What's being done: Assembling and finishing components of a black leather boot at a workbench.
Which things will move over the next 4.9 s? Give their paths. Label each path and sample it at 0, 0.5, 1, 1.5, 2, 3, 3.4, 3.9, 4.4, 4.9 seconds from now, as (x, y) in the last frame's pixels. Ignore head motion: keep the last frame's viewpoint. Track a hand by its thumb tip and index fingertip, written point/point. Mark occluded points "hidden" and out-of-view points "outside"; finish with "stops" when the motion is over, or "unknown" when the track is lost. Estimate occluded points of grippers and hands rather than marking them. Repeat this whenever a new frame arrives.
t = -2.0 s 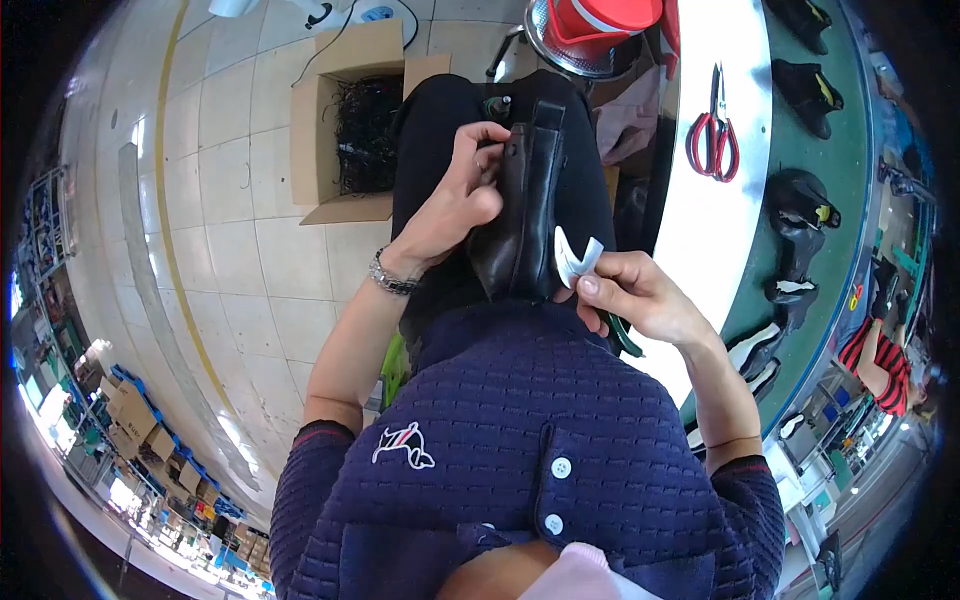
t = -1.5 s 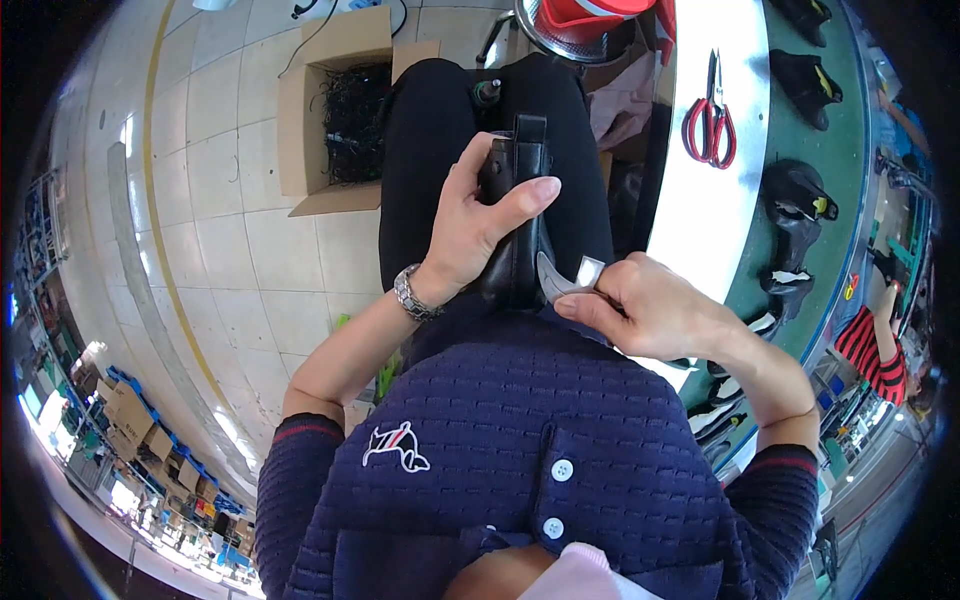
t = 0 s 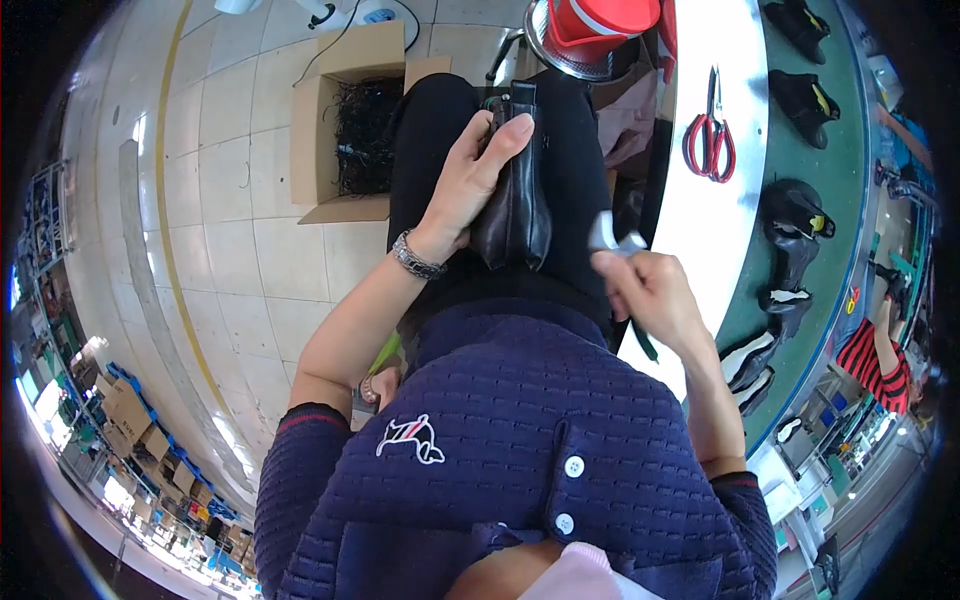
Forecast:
black leather ankle boot: (514, 183) (523, 198) (511, 206) (530, 205) (598, 182) (711, 238) (823, 392) (860, 242) (812, 197) (812, 197)
black leather ankle boot: (797, 211) (797, 211) (797, 211) (797, 211) (797, 211) (797, 211) (797, 211) (797, 211) (788, 235) (786, 287)
green-handled lasting pliers: (626, 270) (667, 236) (677, 260) stops
left hand: (525, 120)/(521, 140) (522, 164)/(520, 130) (542, 280)/(488, 142) (565, 287)/(505, 146) (546, 155)/(616, 183) (706, 211)/(707, 168) (643, 153)/(647, 132) (641, 166)/(648, 142) (631, 175)/(642, 147) (708, 293)/(788, 200)
right hand: (606, 255)/(613, 290) (648, 221)/(662, 186) (505, 171)/(510, 149) (540, 175)/(539, 154) (599, 363)/(614, 331) (828, 258)/(824, 245) (861, 417)/(858, 437) (879, 261)/(877, 281) (783, 230)/(791, 242) (892, 299)/(890, 286)

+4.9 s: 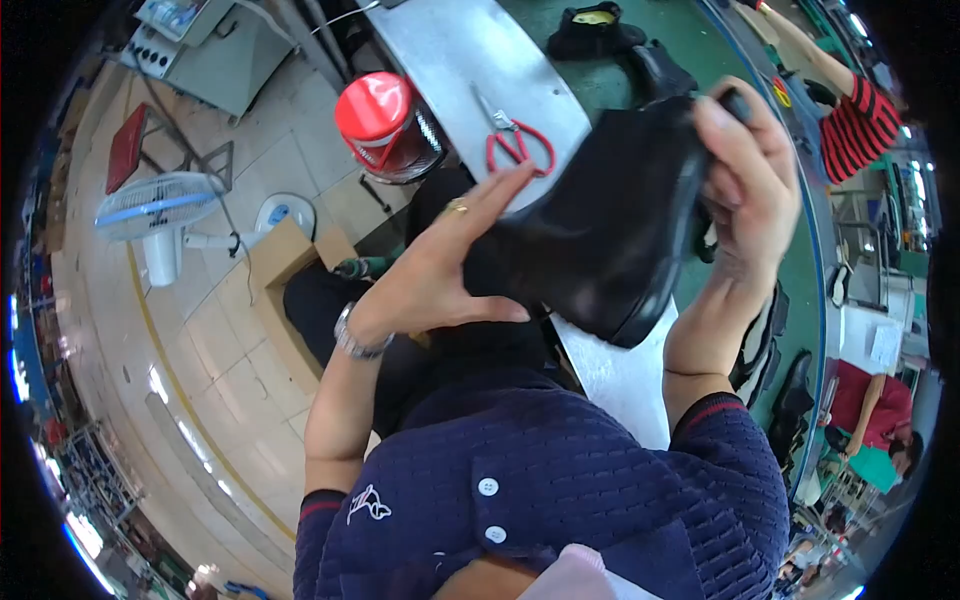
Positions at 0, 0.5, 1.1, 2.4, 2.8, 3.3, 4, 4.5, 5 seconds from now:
black leather ankle boot: (607, 225) (411, 287) (360, 345) (373, 326) (369, 325) (378, 324) (367, 325) (376, 324) (368, 329)
green-handled lasting pliers: (564, 266) (564, 266) (557, 268) (329, 284) (276, 283) (264, 264) (518, 232) (534, 272) (534, 272)
red-handled scissors: (511, 138) (511, 138) (511, 138) (511, 138) (511, 138) (511, 138) (511, 138) (529, 139) (402, 363)
thin black band: hidden hidden (335, 324) (353, 302) (350, 300) (358, 297) (343, 295) (347, 290) (341, 297)
left hand: (520, 306)/(517, 166) (427, 353)/(371, 264) (347, 335)/(356, 320) (324, 255)/(334, 238) (319, 265)/(322, 241) (327, 274)/(328, 244) (333, 325)/(309, 286) (363, 344)/(361, 331) (348, 337)/(325, 316)
right hand: (698, 106)/(691, 96) (442, 208)/(438, 190) (564, 280)/(565, 257) (388, 293)/(363, 245) (365, 271)/(306, 230) (358, 274)/(307, 235) (551, 246)/(559, 199) (540, 158)/(556, 136) (467, 386)/(454, 363)

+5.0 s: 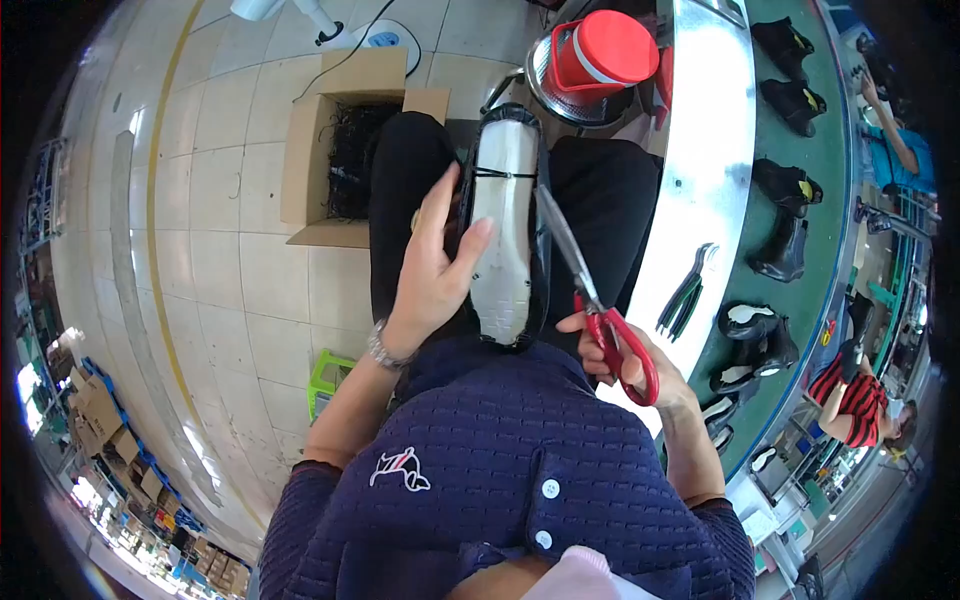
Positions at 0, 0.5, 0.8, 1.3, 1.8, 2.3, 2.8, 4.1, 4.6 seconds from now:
black leather ankle boot: (506, 226) (506, 233) (503, 226) (503, 226) (595, 152) (602, 151) (585, 149) (588, 137) (586, 139)
green-handled lasting pliers: (689, 288) (689, 288) (689, 288) (690, 282) (695, 303) (704, 193) (719, 180) (675, 131) (682, 111)
red-handled scissors: (597, 310) (568, 305) (686, 235) (700, 172) stops
thin black band: (504, 174) (506, 174) (428, 152) hidden hidden hidden hidden hidden hidden
left hand: (482, 218)/(459, 174) (502, 180)/(507, 159) (460, 160)/(452, 157) (433, 170)/(410, 112) (631, 138)/(630, 114) (607, 167)/(617, 114) (578, 187)/(616, 132) (597, 166)/(614, 126) (567, 155)/(589, 110)
right hand: (618, 367)/(567, 322) (563, 306)/(566, 346) (679, 235)/(673, 240) (680, 247)/(712, 245) (700, 288)/(695, 270) (668, 205)/(663, 153) (686, 206)/(691, 150) (658, 167)/(667, 115) (651, 168)/(676, 105)

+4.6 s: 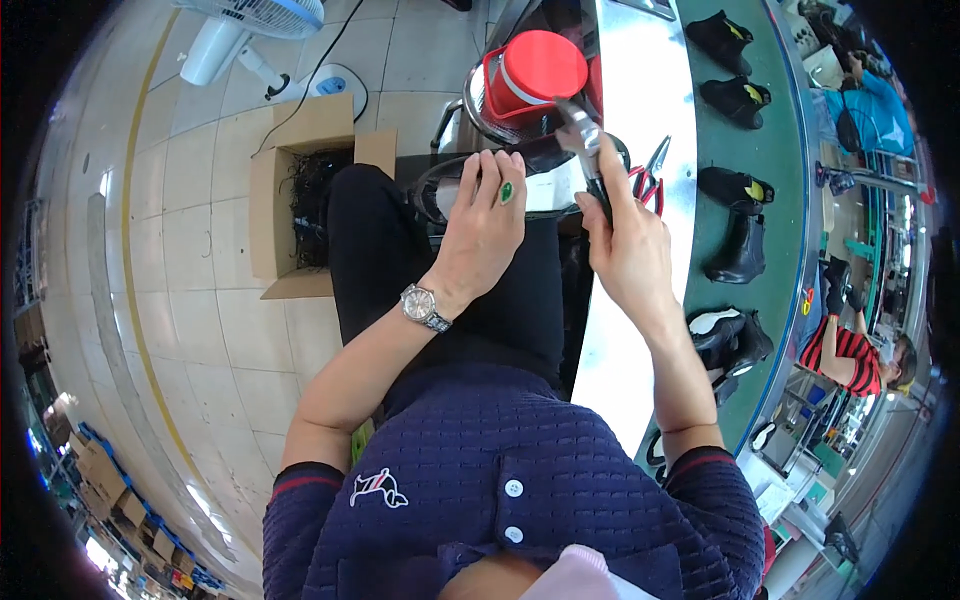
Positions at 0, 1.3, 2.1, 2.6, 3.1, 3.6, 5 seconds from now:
black leather ankle boot: (518, 186) (509, 219) (447, 271) (445, 269) (438, 272) (433, 275) (444, 272)
green-handled lasting pliers: (591, 162) (592, 182) (448, 295) (475, 297) (462, 156) (418, 211) (464, 331)
left hand: (502, 203)/(517, 156) (464, 251)/(444, 160) (412, 307)/(407, 283) (421, 247)/(435, 206) (423, 248)/(431, 201) (425, 254)/(431, 206) (403, 290)/(423, 237)
right hand: (584, 204)/(600, 138) (598, 214)/(604, 166) (483, 325)/(426, 278) (500, 321)/(449, 282) (472, 235)/(418, 191) (474, 222)/(406, 173) (509, 327)/(433, 319)

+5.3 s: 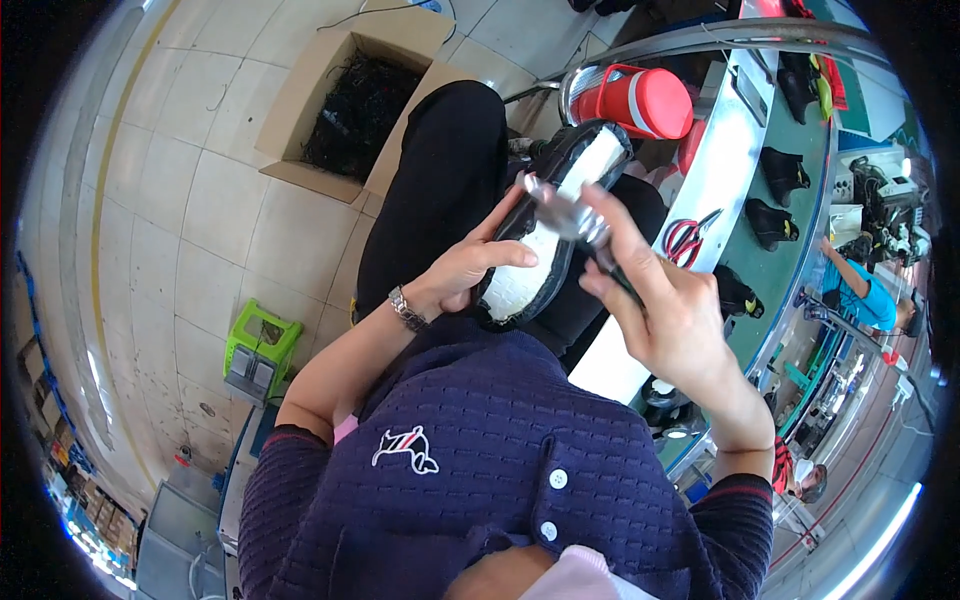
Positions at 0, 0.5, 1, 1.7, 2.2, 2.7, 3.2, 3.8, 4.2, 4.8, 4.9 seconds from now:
black leather ankle boot: (550, 225) (545, 223) (545, 222) (540, 215) (534, 213) (513, 229) (529, 217) (542, 207) (538, 216) (526, 233) (528, 233)
green-handled lasting pliers: (588, 237) (534, 248) (565, 281) (487, 330) (551, 260) (606, 180) (566, 207) (574, 204) (592, 192) (663, 222) (668, 255)
left hand: (531, 253)/(522, 182) (523, 277)/(525, 187) (490, 228)/(517, 197) (514, 313)/(516, 252) (503, 311)/(509, 261) (511, 268)/(508, 204) (456, 266)/(489, 267) (472, 269)/(492, 254) (528, 288)/(522, 229) (577, 259)/(550, 180) (568, 285)/(559, 167)
right hand: (586, 288)/(570, 210) (567, 276)/(530, 215) (612, 300)/(529, 272) (557, 326)/(482, 293) (572, 285)/(536, 226) (594, 230)/(586, 150) (561, 240)/(565, 173) (575, 227)/(585, 162) (592, 223)/(587, 157) (634, 244)/(650, 201) (668, 263)/(651, 238)

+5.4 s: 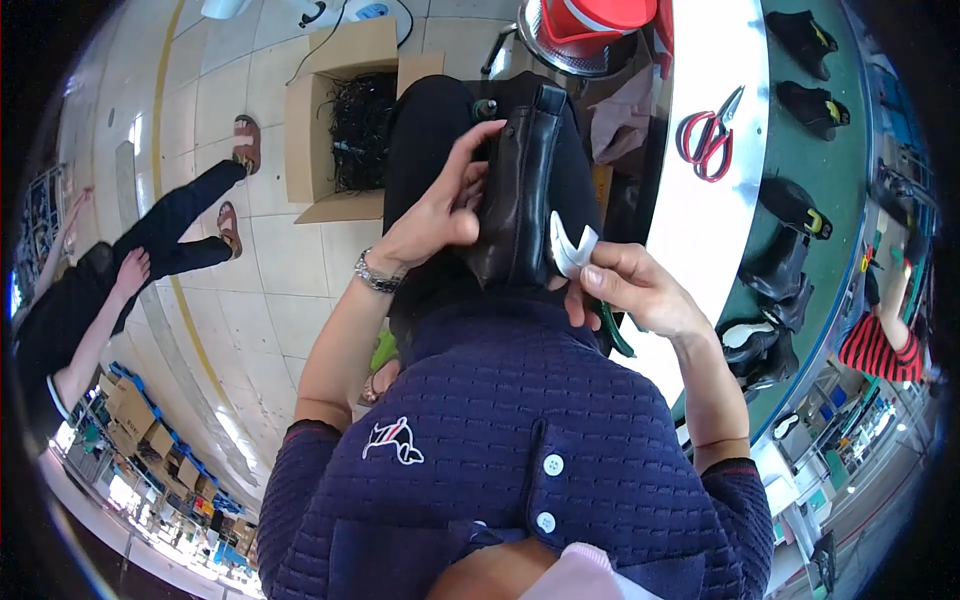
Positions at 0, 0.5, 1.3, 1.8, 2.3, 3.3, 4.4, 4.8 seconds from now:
black leather ankle boot: (519, 187) (508, 218) (579, 219) (535, 182) (544, 183) (773, 286) stops
black leather ankle boot: (795, 207) (795, 207) (795, 207) (795, 207) (795, 207) (795, 207) (565, 186) (520, 179)
green-handled lasting pliers: (586, 277) (572, 270) hidden hidden (688, 281) (688, 281) hidden hidden
left hand: (496, 252)/(492, 124) (520, 179)/(487, 129) (659, 246)/(599, 177) (467, 171)/(457, 97) (519, 121)/(500, 87) (562, 165)/(568, 144) (532, 265)/(552, 150) (507, 278)/(492, 155)
right hand: (581, 271)/(558, 285) (558, 272)/(589, 298) (613, 324)/(616, 263) (569, 308)/(576, 256) (579, 301)/(610, 224) (813, 263)/(819, 266) (707, 159)/(677, 129) (638, 235)/(648, 202)

